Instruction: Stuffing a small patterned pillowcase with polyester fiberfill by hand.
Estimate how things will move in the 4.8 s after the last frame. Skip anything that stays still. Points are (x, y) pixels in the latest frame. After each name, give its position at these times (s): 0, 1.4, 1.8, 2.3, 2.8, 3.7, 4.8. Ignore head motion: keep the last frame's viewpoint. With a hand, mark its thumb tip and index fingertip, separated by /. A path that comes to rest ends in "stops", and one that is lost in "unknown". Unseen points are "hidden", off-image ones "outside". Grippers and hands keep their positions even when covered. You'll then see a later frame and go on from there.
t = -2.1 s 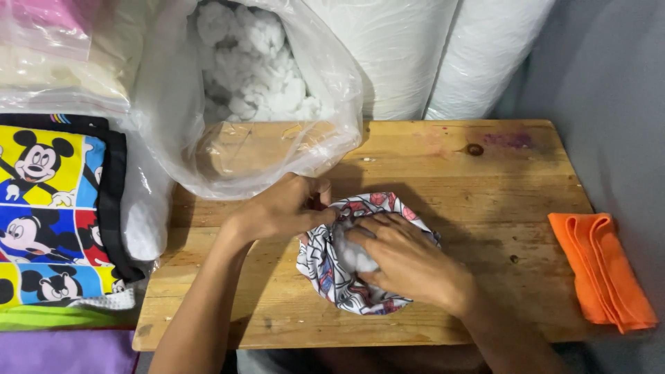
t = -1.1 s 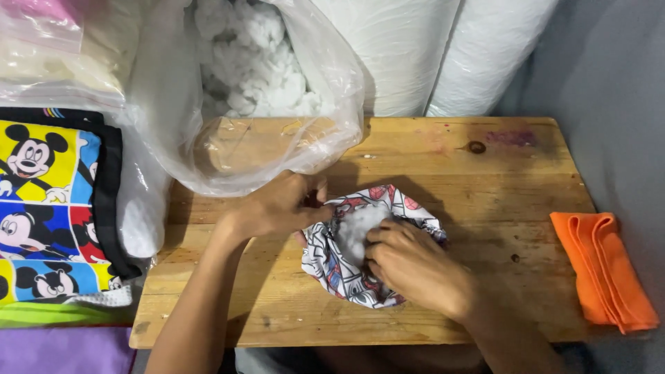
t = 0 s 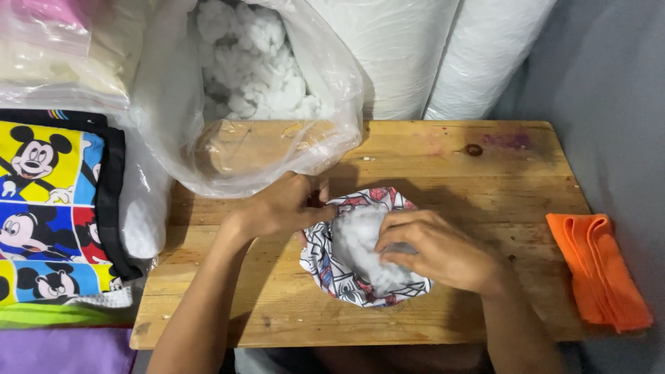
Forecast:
handful of white fiberfill: hidden hidden hidden (277, 80) (254, 42) (246, 130) (216, 122)
left hand: (336, 215)/(319, 213) (262, 130)/(243, 106) (315, 96)/(266, 48) (297, 104)/(279, 76) (258, 55)/(236, 31) (284, 177)/(281, 116) (242, 111)/(216, 88)
right hand: (384, 257)/(378, 259) (416, 149)/(424, 148) stops

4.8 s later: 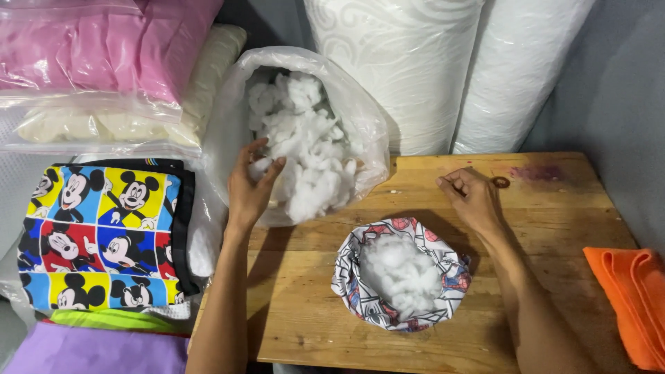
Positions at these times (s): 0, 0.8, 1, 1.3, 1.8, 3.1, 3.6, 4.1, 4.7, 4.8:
handful of white fiberfill: (264, 166) (386, 199) (392, 205) (383, 218) (381, 214) (354, 197) (357, 207) (364, 219) (353, 205) (364, 216)
left hand: (284, 157)/(265, 139) (407, 204)/(413, 177) (403, 222)/(403, 194) (397, 226)/(395, 214) (401, 223)/(398, 210) (378, 202)/(372, 196) (377, 219)/(370, 215) (380, 239)/(376, 228) (374, 235)/(368, 221) (385, 247)/(383, 231)
right hand: (442, 181)/(445, 181) (423, 245)/(426, 183) (420, 233)/(425, 198) (414, 239)/(417, 216) (404, 244)/(411, 219) (417, 235)/(414, 217) (435, 229)/(432, 212) (443, 227)/(439, 215) (456, 243)/(446, 234) (453, 247)/(444, 237)

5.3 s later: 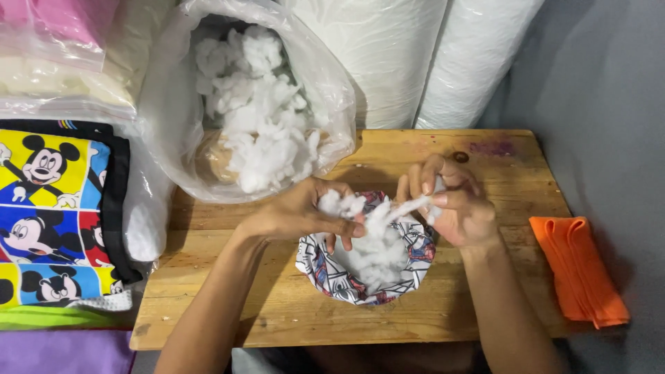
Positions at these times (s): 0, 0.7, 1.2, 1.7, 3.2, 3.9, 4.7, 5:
handful of white fiberfill: (351, 208) (364, 210) (326, 195) (297, 195) (351, 196) (308, 173) (308, 168) (314, 170)
left hand: (359, 239)/(355, 226) (373, 237)/(377, 197) (347, 214)/(336, 214) (326, 206)/(322, 198) (363, 211)/(365, 173) (342, 175)/(344, 168) (343, 198)/(343, 178) (348, 196)/(348, 170)
right hand: (434, 200)/(430, 193) (408, 209)/(406, 198) (414, 195)/(418, 184) (407, 219)/(402, 210) (371, 215)/(376, 179) (383, 246)/(383, 235) (420, 303)/(412, 291) (369, 265)/(368, 251)

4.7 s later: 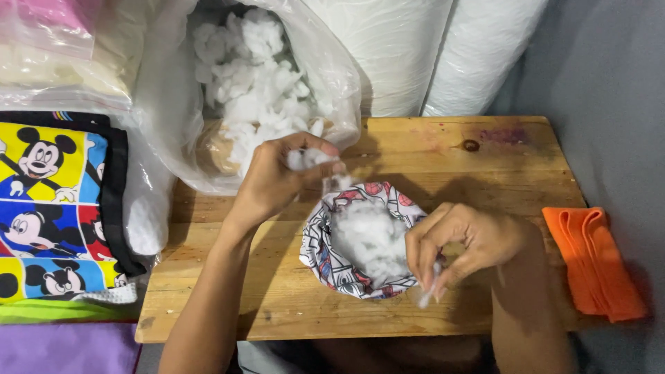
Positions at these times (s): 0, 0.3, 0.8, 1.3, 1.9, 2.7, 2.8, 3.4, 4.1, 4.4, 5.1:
handful of white fiberfill: (312, 161) (318, 163) (336, 178) (314, 152) (339, 188) (324, 179) (336, 183) (309, 174) (334, 170) (357, 181) (368, 209)
left hand: (348, 192)/(348, 171) (354, 190)/(354, 163) (364, 196)/(365, 170) (344, 156)/(334, 140) (365, 204)/(360, 187) (325, 166)/(341, 142) (334, 187)/(357, 143) (331, 157)/(337, 153) (331, 186)/(356, 134) (357, 200)/(365, 160) (360, 207)/(355, 181)
right hand: (429, 303)/(421, 291) (375, 261)/(374, 247) (388, 226)/(398, 199) (394, 264)/(396, 258) (373, 246)/(378, 241) (370, 213)/(358, 214) (377, 198)/(364, 188) (370, 201)/(366, 187) (357, 230)/(343, 239) (374, 200)/(374, 172) (375, 218)/(375, 217)

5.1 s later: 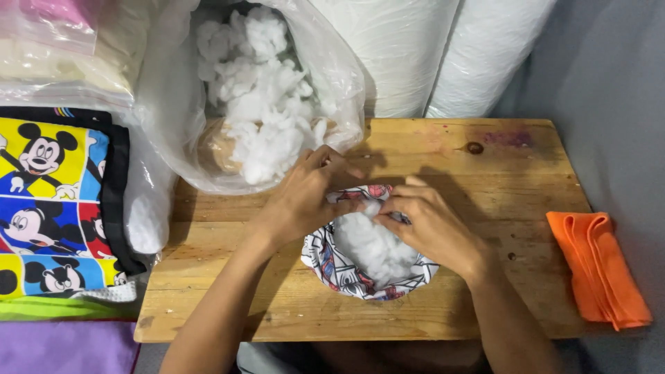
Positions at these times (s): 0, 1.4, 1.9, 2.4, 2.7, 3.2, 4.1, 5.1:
small clump of white fiberfill: hidden hidden hidden hidden hidden hidden (306, 160) (389, 128)
left hand: (362, 207)/(358, 181) (348, 173)/(340, 177) (318, 179)/(295, 112) (256, 99)/(254, 90) (213, 90)/(208, 85) (249, 93)/(258, 92) (301, 169)/(293, 145) (275, 160)/(285, 141)
right hand: (378, 219)/(378, 217) (383, 187)/(374, 185) (400, 161)/(396, 166) (398, 161)/(394, 166) (396, 164)/(392, 166) (390, 165)/(388, 169) (292, 191)/(318, 148) (385, 141)/(380, 129)

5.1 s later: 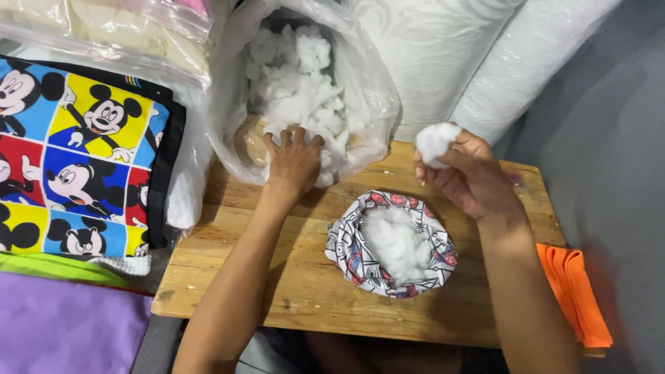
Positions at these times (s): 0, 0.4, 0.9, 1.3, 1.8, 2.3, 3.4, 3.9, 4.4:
small clump of white fiberfill: (437, 143) (401, 164) (402, 171) (412, 185) (415, 179) (360, 128) (402, 173) (420, 182) (405, 167)
left hand: (308, 160)/(318, 145) (402, 211)/(395, 141) (392, 173)/(397, 152) (417, 188)/(407, 178) (414, 182)/(412, 178) (368, 129)/(361, 118) (402, 180)/(402, 160) (414, 183)/(416, 170) (398, 168)/(401, 155)
right hand: (432, 154)/(428, 143) (405, 169)/(403, 166) (412, 189)/(415, 184) (427, 192)/(430, 188) (432, 187)/(437, 175) (466, 195)/(461, 181) (415, 209)/(417, 201) (426, 187)/(428, 177) (447, 212)/(450, 203)

